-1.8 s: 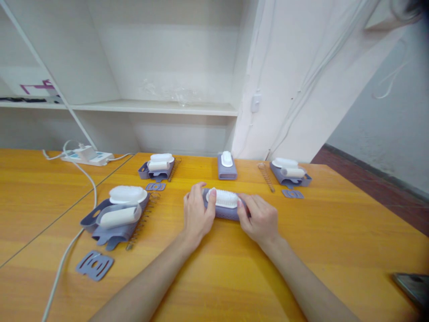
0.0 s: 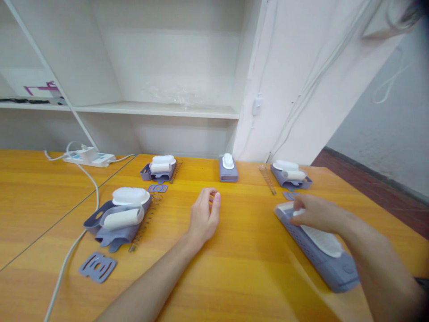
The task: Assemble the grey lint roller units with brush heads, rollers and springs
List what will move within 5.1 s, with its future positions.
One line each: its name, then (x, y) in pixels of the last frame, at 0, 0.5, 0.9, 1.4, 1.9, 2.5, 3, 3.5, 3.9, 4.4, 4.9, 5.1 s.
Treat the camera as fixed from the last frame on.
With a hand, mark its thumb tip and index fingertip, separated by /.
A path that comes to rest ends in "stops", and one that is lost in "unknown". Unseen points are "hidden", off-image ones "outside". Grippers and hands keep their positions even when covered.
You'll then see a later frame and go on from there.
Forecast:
assembled grey lint roller unit: (318, 246) (347, 246) (334, 222) stops
white oval brush head: (286, 165) (286, 165) (286, 165) (286, 165) (277, 165) (278, 165) (279, 161) (234, 190) (224, 199) (229, 195) stops
white roller: (294, 175) (294, 175) (294, 175) (294, 175) (294, 175) (294, 175) (294, 175) (294, 175) (294, 175) (294, 175) (242, 205) (243, 205)
left hand: (218, 196)/(219, 196) (222, 200)/(222, 209) (230, 211)/(227, 218) (230, 211)/(227, 218) (231, 211)/(227, 219) (230, 211)/(226, 216) (230, 210)/(227, 212) (226, 205)/(225, 201) (227, 206)/(225, 202) (232, 210)/(232, 197) (237, 217)/(236, 199) (239, 220)/(243, 199)
right hand: (293, 216)/(296, 211) (321, 217)/(324, 212) (300, 179)/(312, 174) (275, 163)/(286, 158) (271, 166)/(279, 160) (273, 165)/(284, 162) (274, 161)/(282, 156) (230, 195)/(232, 180) (225, 204)/(221, 191) (268, 177)/(268, 172) (280, 177)/(288, 174) (278, 176)/(287, 173)

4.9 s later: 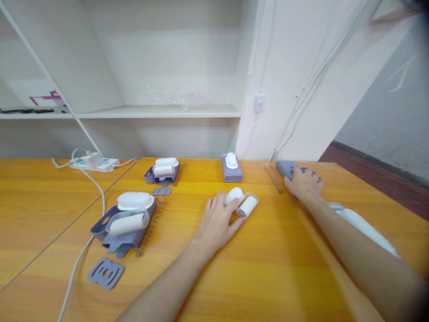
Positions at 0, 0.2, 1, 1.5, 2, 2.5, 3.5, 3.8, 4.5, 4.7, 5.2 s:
white oval brush head: (234, 197) (235, 197) (232, 196) (222, 195) (208, 193) (208, 195) stops
white roller: (248, 206) (250, 206) (248, 206) (237, 201) (225, 194) (233, 194) (276, 189) (266, 198) (278, 197) (281, 196) (275, 196)
clear plastic cap: (253, 198) (254, 198) (253, 200) (242, 199) (229, 193) (240, 191) (274, 195) (267, 203) (278, 196) (276, 195) (280, 206)
grey slotted roller housing: (287, 170) (285, 170) (283, 170) (271, 172) (253, 198) (255, 201) (257, 203) (250, 206) (241, 205) stops
left hand: (243, 219)/(242, 200) (246, 222)/(250, 200) (246, 221)/(247, 212) (240, 214)/(233, 208) (223, 205)/(221, 197) (232, 205)/(230, 195) (255, 236)/(257, 217) (263, 242)/(257, 213) (224, 214)/(239, 204) (222, 214)/(236, 205) (234, 213)/(237, 208)
right hand: (287, 175)/(295, 171) (284, 174)/(294, 170) (280, 176)/(291, 168) (268, 180)/(277, 170) (253, 207)/(257, 196) (253, 210)/(255, 195) (275, 188)/(280, 175) (268, 194)/(267, 183) (283, 189)/(270, 190) (281, 186)/(276, 187) (279, 191)/(280, 188)

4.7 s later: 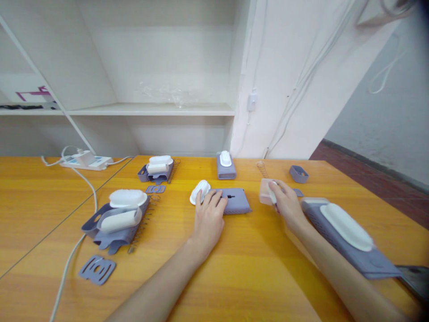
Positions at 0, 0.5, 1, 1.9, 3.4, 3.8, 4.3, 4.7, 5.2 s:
white roller: (272, 193) (266, 193) (260, 192) (246, 200) (241, 194) (242, 194) (231, 184) stops
clear plastic cap: (266, 191) (270, 202) (271, 202) (275, 202) (275, 202) (270, 199) (264, 196) (258, 195) (251, 197)
grey slotted roller housing: (232, 200) (232, 201) (228, 200) (229, 203) (225, 198) (225, 199) (217, 193) stops
left hand: (213, 210)/(228, 201) (225, 209)/(228, 204) (235, 209)/(221, 190) (239, 219)/(225, 195) (232, 209)/(220, 186) (237, 211)/(218, 185) (229, 203)/(207, 181) stops
right hand: (270, 182)/(266, 184) (269, 188)/(270, 185) (259, 183)/(258, 182) (246, 193)/(245, 189) (237, 214)/(240, 187) (253, 205)/(249, 203) (263, 202)/(269, 181) (256, 200)/(254, 189) (252, 204)/(257, 182)

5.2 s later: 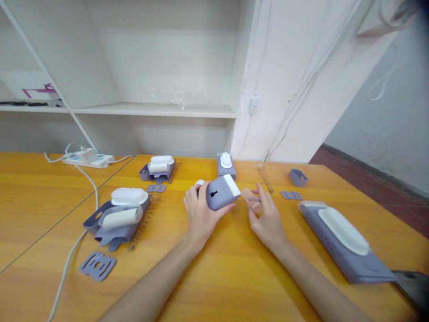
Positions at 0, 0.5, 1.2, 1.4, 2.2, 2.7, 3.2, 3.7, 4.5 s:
white roller: (232, 185) (232, 186) (246, 203) (251, 209) (246, 202) (250, 206) (250, 207) hidden hidden
clear plastic cap: (251, 199) (246, 203) (253, 206) (254, 209) (255, 207) (253, 207) (254, 207) (251, 208) hidden
grey slotted roller housing: (218, 193) (218, 193) (230, 204) (233, 209) (230, 204) (232, 209) (233, 212) (234, 214) (230, 211)
left hand: (229, 204)/(210, 183) (229, 204)/(210, 183) (240, 219)/(227, 192) (243, 226)/(233, 196) (239, 219)/(227, 192) (242, 226)/(231, 195) (244, 230)/(231, 197) (245, 233)/(231, 199) (224, 202)/(223, 198)
right hand: (251, 206)/(256, 184) (244, 207)/(251, 188) (256, 197)/(252, 190) (255, 196)/(250, 190) (258, 195)/(249, 195) (248, 198)/(247, 192) (243, 202)/(245, 194) (251, 202)/(247, 195) (247, 204)/(245, 195)

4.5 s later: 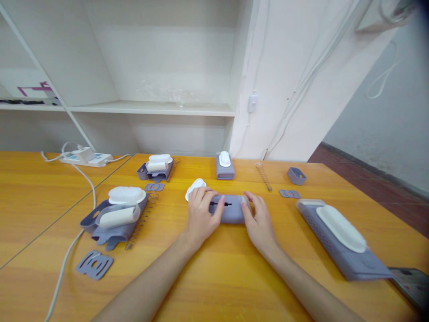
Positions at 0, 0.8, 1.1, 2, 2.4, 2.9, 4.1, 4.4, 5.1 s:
white oval brush head: (196, 187) (207, 185) (226, 197) (225, 198) (223, 198) (225, 199) stops
left hand: (222, 200)/(221, 196) (203, 189)/(205, 185) (217, 197)/(223, 193) (223, 203)/(220, 189) (222, 203)/(219, 189) (224, 204)/(221, 192) (223, 202)/(220, 191) (223, 205)/(220, 191) (225, 207)/(223, 192)
right hand: (245, 202)/(244, 194) (234, 208)/(236, 198) (235, 208)/(238, 193) (234, 208)/(234, 193) stops

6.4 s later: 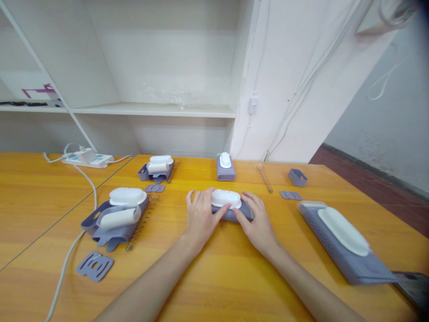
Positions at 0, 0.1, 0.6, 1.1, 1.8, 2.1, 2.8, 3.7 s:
grey slotted roller housing: (229, 214) (229, 214) (231, 214) (231, 213) (229, 210) (229, 211) (231, 211) (229, 205)
left hand: (227, 204)/(216, 191) (228, 205)/(217, 191) (230, 205)/(213, 197) (229, 205)/(214, 198) (236, 216)/(217, 194) (233, 218)/(218, 196) (233, 217)/(220, 196) (228, 208)/(215, 188)
right hand: (236, 208)/(238, 196) (235, 208)/(238, 196) (237, 206)/(239, 197) (239, 205)/(239, 197) (240, 207)/(240, 195) (240, 206)/(240, 194) (242, 207)/(242, 193) (258, 196)/(259, 187)

